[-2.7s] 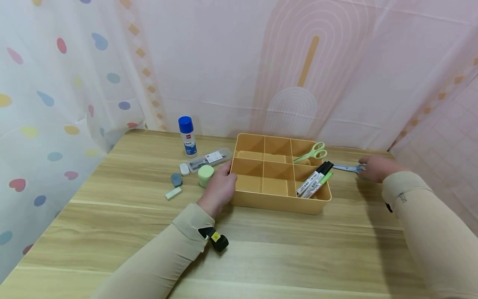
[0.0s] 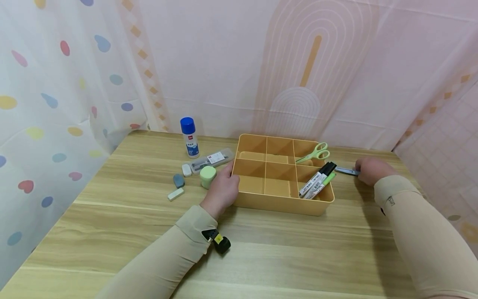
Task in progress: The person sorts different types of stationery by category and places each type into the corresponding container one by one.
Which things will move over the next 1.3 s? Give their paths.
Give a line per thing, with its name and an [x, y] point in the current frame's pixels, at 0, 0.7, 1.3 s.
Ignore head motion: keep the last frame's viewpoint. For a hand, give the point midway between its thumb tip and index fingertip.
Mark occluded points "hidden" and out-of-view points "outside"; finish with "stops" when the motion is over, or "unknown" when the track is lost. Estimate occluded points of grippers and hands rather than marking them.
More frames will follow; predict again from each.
light blue scissors: [354, 173] [357, 157] hidden
right hand: [347, 174] [350, 160] unknown

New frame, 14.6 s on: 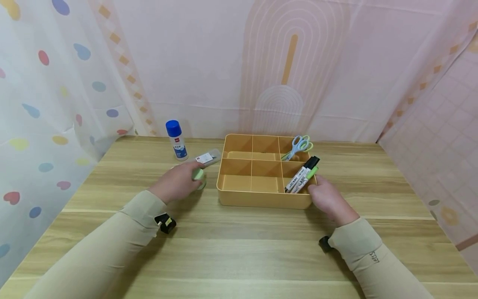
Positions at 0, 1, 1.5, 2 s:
pale green cylindrical sharpener: [199, 178] [199, 167] [212, 160] hidden
left hand: [194, 174] [195, 163] [208, 158] unknown

